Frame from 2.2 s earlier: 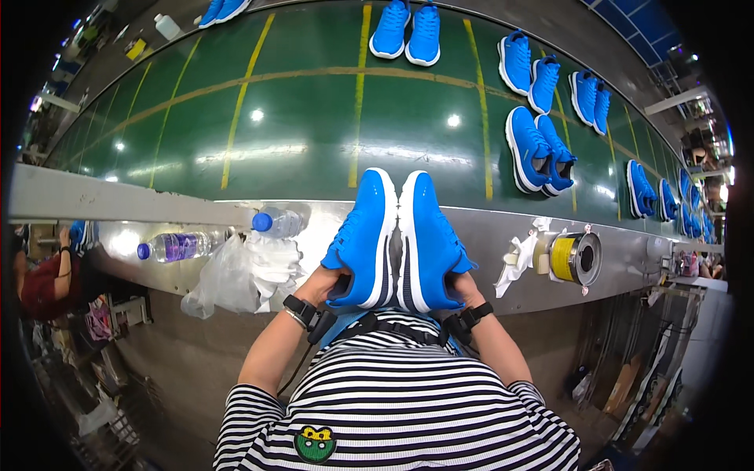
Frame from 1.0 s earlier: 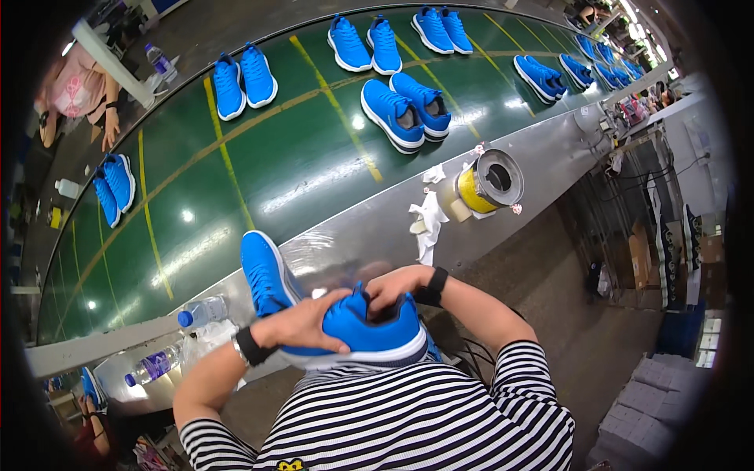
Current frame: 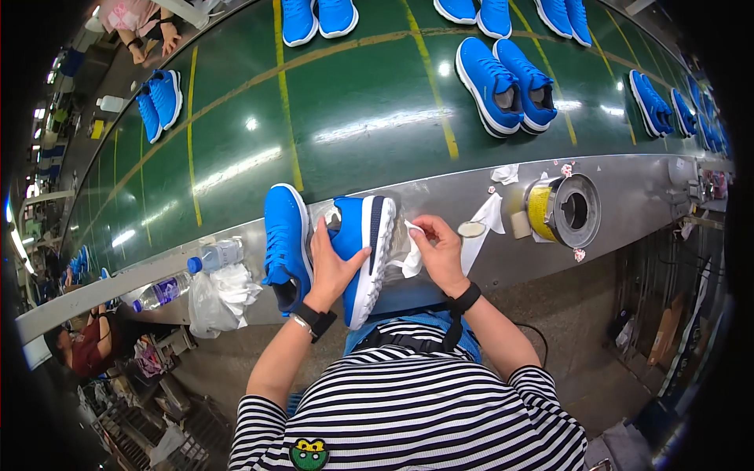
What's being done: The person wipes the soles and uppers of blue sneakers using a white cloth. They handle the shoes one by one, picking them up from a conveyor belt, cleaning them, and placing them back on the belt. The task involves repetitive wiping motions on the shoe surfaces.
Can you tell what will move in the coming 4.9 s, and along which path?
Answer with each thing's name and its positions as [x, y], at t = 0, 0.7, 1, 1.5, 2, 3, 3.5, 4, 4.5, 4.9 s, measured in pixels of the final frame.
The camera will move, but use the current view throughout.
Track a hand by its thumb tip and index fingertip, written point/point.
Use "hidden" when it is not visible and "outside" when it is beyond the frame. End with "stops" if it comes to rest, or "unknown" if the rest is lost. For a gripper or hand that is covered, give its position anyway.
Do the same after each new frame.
blue sneaker with white sole: [287, 245] [287, 245] [287, 245] [287, 245] [287, 245] [287, 245] [287, 245] [304, 239] [317, 246] [307, 248]
blue sneaker with white sole: [363, 257] [368, 257] [368, 257] [369, 257] [369, 259] [375, 261] [361, 230] [374, 228] [377, 239] [373, 242]
white wiping cloth: [411, 250] [399, 236] [400, 246] [393, 245] [382, 222] [441, 230] [484, 215] stops
left hand: [363, 250]/[320, 218] [376, 236]/[365, 235] [373, 243]/[364, 241] [371, 242]/[363, 237] [369, 234]/[359, 230] [374, 282]/[369, 272] [356, 294]/[370, 282] [301, 272]/[303, 256] [314, 283]/[319, 262] [303, 279]/[296, 251]
right hand: [414, 231]/[415, 223] [396, 207]/[397, 206] [400, 228]/[400, 225] [385, 218]/[386, 215] [372, 192]/[373, 192] [449, 205]/[447, 205] [427, 253]/[434, 224] [394, 253]/[391, 230] [399, 263]/[397, 242] [401, 263]/[402, 237]

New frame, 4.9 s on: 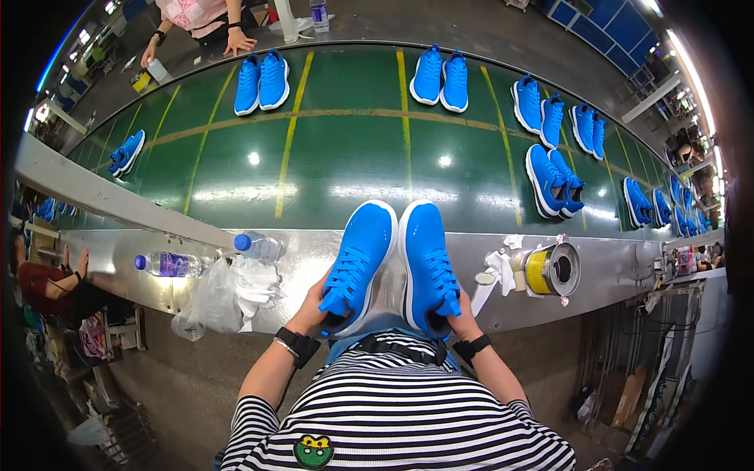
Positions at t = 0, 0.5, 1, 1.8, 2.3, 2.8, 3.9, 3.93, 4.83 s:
blue sneaker with white sole: [358, 265] [361, 266] [360, 271] [338, 281] [332, 286] [339, 269] [335, 281] stops
blue sneaker with white sole: [428, 267] [429, 265] [418, 264] [397, 274] stops
small oval off-white eraser: [485, 278] [485, 278] [485, 278] [478, 277] [496, 273] [374, 242] hidden hidden hidden
left hand: [344, 293]/[341, 267] [335, 302]/[331, 262] [349, 306]/[337, 275] [323, 305]/[315, 279] [309, 318]/[296, 290] [355, 307]/[345, 267] stops
right hand: [439, 293]/[441, 273] [450, 304]/[454, 267] [432, 299]/[442, 265] [476, 284]/[478, 273] [494, 273]/[494, 270] [375, 245]/[380, 243] [346, 246]/[347, 241] stops

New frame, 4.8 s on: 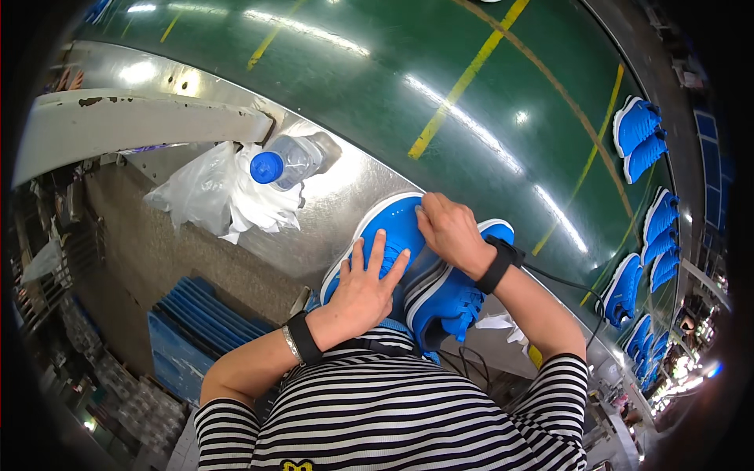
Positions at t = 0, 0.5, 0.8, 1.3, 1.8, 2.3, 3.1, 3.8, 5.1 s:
blue sneaker with white sole: [379, 247] [381, 245] [380, 242] [379, 241] [378, 239] [376, 237] [380, 232] [375, 224] [361, 224]
blue sneaker with white sole: [454, 294] [454, 294] [454, 294] [454, 294] [454, 294] [454, 294] [454, 294] [456, 260] [460, 267]
right hand: [422, 214]/[429, 210] [425, 219]/[435, 221] [418, 209]/[427, 212] [414, 202]/[425, 206] [419, 215]/[427, 217] [403, 203]/[411, 203] [425, 205]/[433, 209] [415, 284]/[419, 282] [396, 201]/[402, 202]

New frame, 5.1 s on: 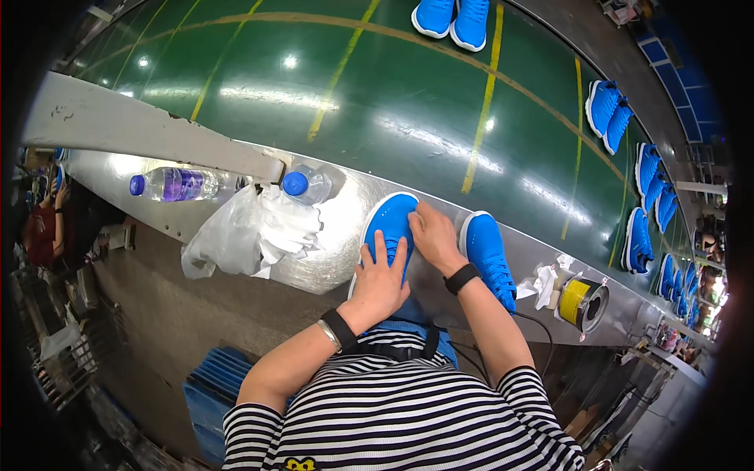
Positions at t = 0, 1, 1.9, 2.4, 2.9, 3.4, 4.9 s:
right hand: [411, 214]/[416, 214] [399, 205]/[408, 207] [403, 206]/[409, 207] [394, 199]/[402, 200] [426, 172]/[428, 180] [433, 175]/[433, 180] [397, 204]/[402, 201]

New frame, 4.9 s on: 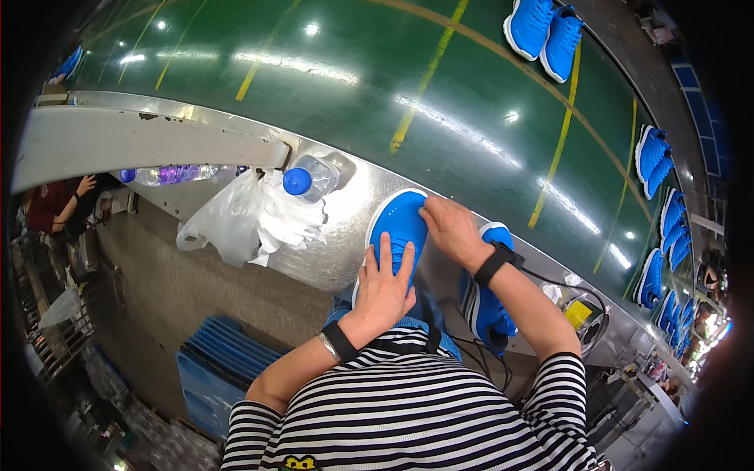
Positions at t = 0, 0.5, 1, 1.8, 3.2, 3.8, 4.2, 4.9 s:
blue sneaker with white sole: [395, 240] [391, 240] [391, 238] [386, 232] [407, 250] [418, 254] [436, 250] [431, 249]
blue sneaker with white sole: [489, 294] [489, 294] [489, 294] [489, 294] [485, 289] [472, 281] [499, 300] [493, 290]
small oval off-white eraser: hidden hidden hidden [438, 145] [520, 274] stops
left hand: [408, 290]/[410, 246] [406, 289]/[408, 244] [405, 288]/[407, 242] [397, 281]/[393, 236] [433, 227]/[394, 199] [409, 301]/[397, 247] [406, 298]/[407, 242] [409, 289]/[404, 235]
right hand: [422, 211]/[428, 209] [411, 204]/[419, 203] [418, 212]/[423, 209] [441, 144]/[434, 146] [451, 290]/[481, 257] [446, 294]/[473, 262] [463, 307]/[491, 276] [461, 302]/[491, 271]

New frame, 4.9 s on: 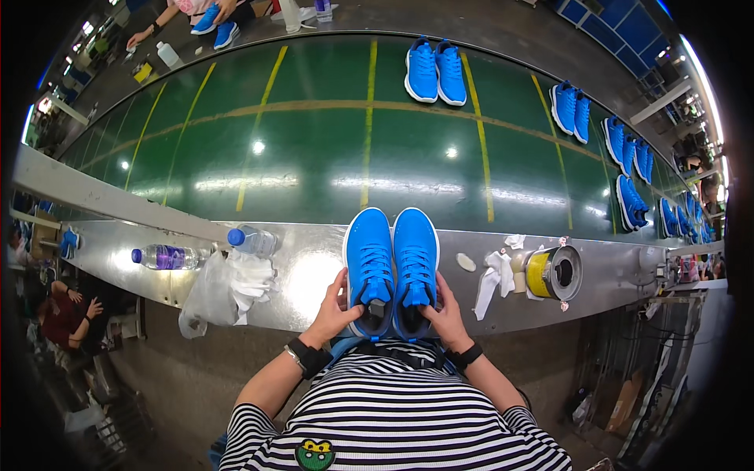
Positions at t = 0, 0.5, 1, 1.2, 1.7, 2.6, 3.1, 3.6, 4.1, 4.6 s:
blue sneaker with white sole: [369, 271] [365, 269] [359, 276] [353, 279] [353, 278] [354, 292] [354, 293] [355, 284] [350, 288] [349, 291]
small oval off-white eraser: [465, 261] [465, 261] [465, 261] [465, 261] [461, 259] [355, 258] [352, 264] [410, 267] [454, 268] [455, 267]
left hand: [362, 310]/[345, 269] [357, 312]/[337, 268] [352, 298]/[335, 267] [334, 278]/[331, 267] [344, 271]/[335, 258] [346, 287]/[332, 269] [348, 288]/[332, 269] [346, 285]/[332, 268] [335, 275]/[319, 262] [340, 286]/[325, 256]
right hand: [418, 307]/[437, 271] [418, 310]/[436, 274] [405, 309]/[432, 268] [421, 290]/[437, 266] [455, 265]/[463, 254] [354, 257]/[360, 260] [355, 262]/[361, 265] [352, 298]/[360, 299] [457, 266]/[459, 262] [444, 273]/[451, 262]

